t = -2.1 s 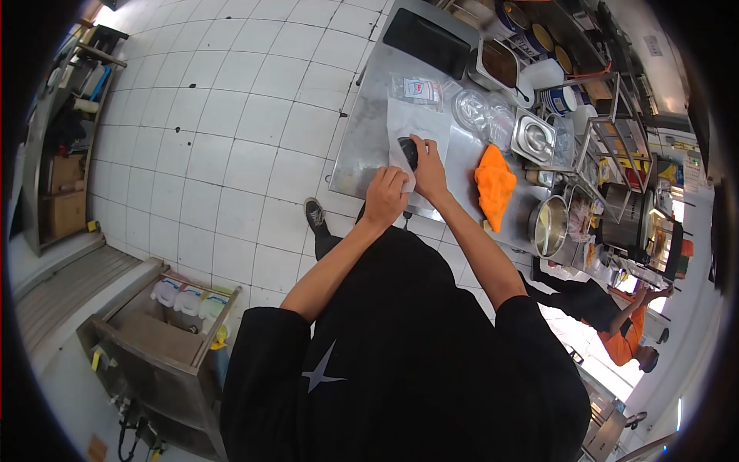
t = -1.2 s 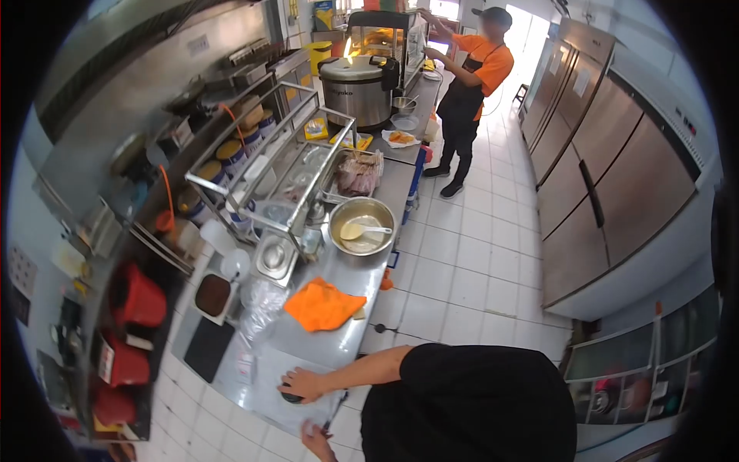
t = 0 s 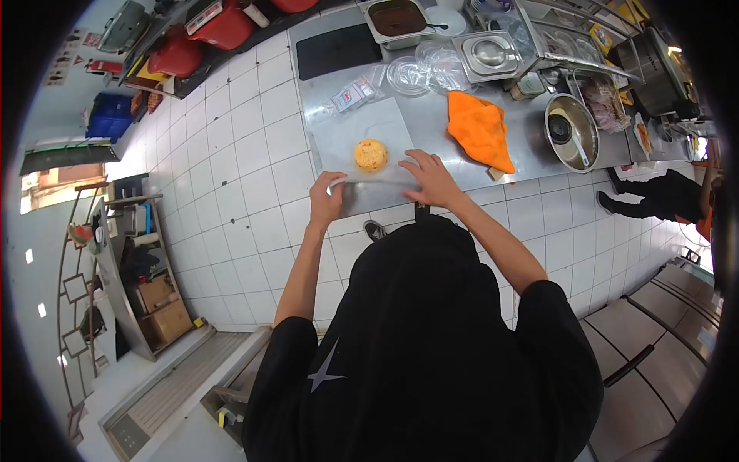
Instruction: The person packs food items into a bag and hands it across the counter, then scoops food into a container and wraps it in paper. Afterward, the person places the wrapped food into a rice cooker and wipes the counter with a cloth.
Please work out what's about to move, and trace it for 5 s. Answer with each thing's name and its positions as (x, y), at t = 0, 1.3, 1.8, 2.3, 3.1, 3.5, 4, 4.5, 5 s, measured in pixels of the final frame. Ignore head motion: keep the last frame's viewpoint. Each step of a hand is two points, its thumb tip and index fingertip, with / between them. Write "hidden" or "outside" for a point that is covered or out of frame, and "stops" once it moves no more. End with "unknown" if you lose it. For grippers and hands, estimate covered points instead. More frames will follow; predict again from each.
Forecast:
white wrapping paper: (365, 144) (363, 161) (361, 152) (375, 152) (376, 166) (373, 169) (385, 167) (376, 172) (375, 169)
round yellow rice portion: (369, 155) (369, 155) (369, 155) (372, 157) (376, 172) (375, 169) (386, 167) (377, 172) hidden
left hand: (341, 181)/(342, 177) (345, 209)/(350, 210) (333, 184)/(329, 183) (355, 141)/(346, 128) (360, 169)/(358, 159) (331, 183)/(331, 171) (383, 186)/(374, 149) (362, 183)/(361, 170) (359, 191)/(359, 181)
right hand: (412, 187)/(410, 164) (415, 182)/(414, 178) (400, 151)/(403, 147) (378, 181)/(376, 168) (381, 163)/(379, 148) (389, 153)/(387, 144) (401, 161)/(395, 153) (394, 167)/(392, 161) (401, 175)/(396, 165)

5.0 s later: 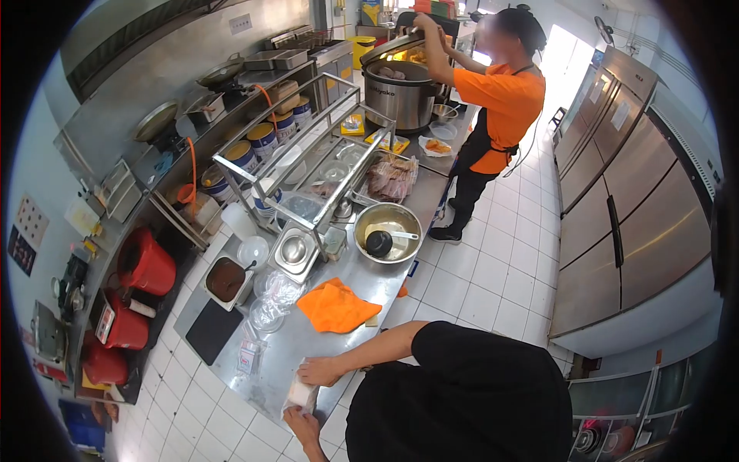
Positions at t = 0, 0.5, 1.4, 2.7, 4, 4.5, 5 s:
white wrapping paper: (301, 394) (299, 390) (302, 392) (389, 356) (561, 221) (559, 170) (569, 165)
left hand: (306, 414)/(300, 409) (300, 405)/(298, 406) (310, 407)/(296, 401) (376, 338)/(378, 344) (562, 214)/(566, 220) (559, 166)/(562, 171) (570, 162)/(573, 167)
right hand: (320, 383)/(310, 380) (311, 381)/(308, 377) (318, 391)/(305, 377) (389, 346)/(398, 367) (593, 240)/(590, 238) (621, 226)/(617, 225) (620, 227)/(620, 222)

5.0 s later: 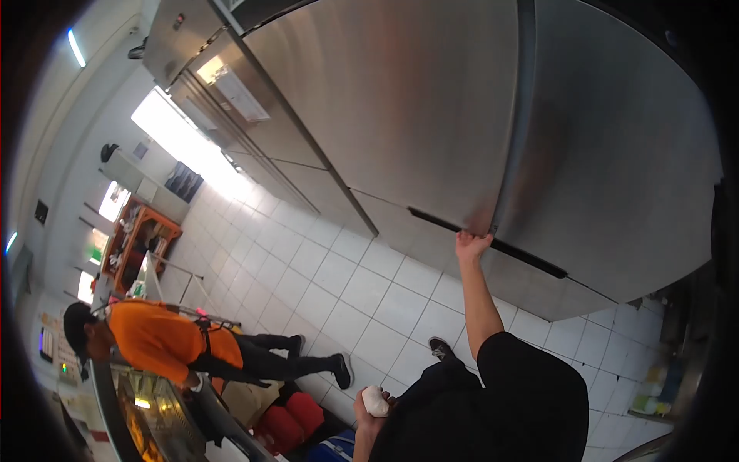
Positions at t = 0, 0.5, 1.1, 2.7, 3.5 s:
white wrapping paper: (374, 402) (360, 373) (366, 379) outside outside
steel refrigerator door: (398, 110) (271, 195) (335, 159) hidden hidden
left hand: (364, 388)/(379, 390) (348, 359)/(362, 362) (349, 373)/(359, 367) unknown
right hand: (490, 233)/(476, 223) (401, 309)/(385, 319) (470, 271)/(460, 273) outside outside

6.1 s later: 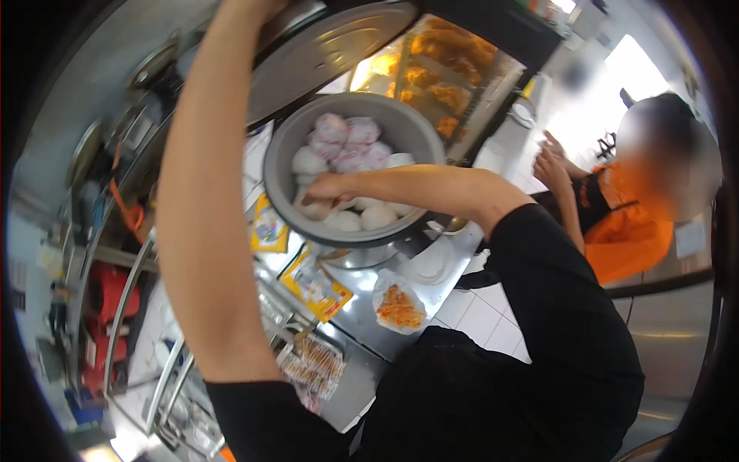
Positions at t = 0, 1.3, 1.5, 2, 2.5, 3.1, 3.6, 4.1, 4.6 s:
rice cooker lid: (323, 52) (357, 160) (354, 163) (352, 156) stops
left hand: outside (462, 210)/(450, 160) (463, 235)/(452, 170) (473, 238)/(446, 178) (447, 421)/(438, 420) outside outside outside outside
right hand: (302, 204)/(306, 199) (478, 361)/(476, 358) (495, 402)/(492, 406) (480, 398)/(478, 397) (497, 438)/(490, 436) (514, 446)/(506, 449) (508, 449)/(502, 453) (512, 457)/(508, 460) outside

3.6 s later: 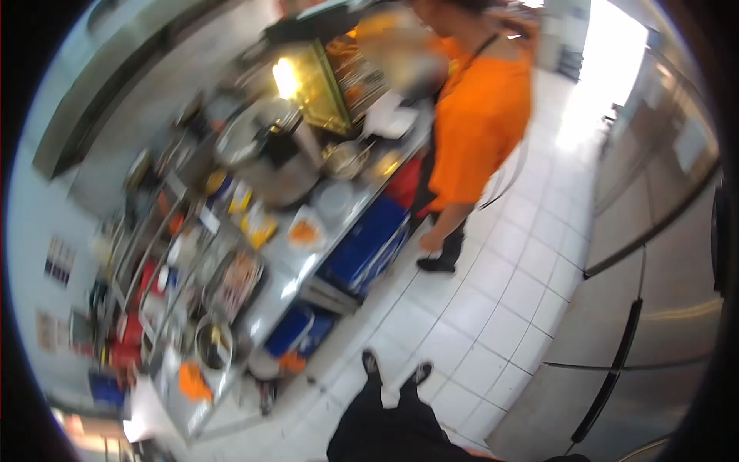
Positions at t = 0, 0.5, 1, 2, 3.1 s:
orange cloth: (194, 382) (194, 382) (194, 382) (194, 382) (180, 394)
left hand: (333, 441)/(343, 443) outside outside (210, 431)/(209, 427) (180, 400)/(173, 394)
right hand: (445, 433)/(436, 437) (445, 443)/(443, 450) outside (255, 433)/(258, 430) (191, 402)/(187, 396)

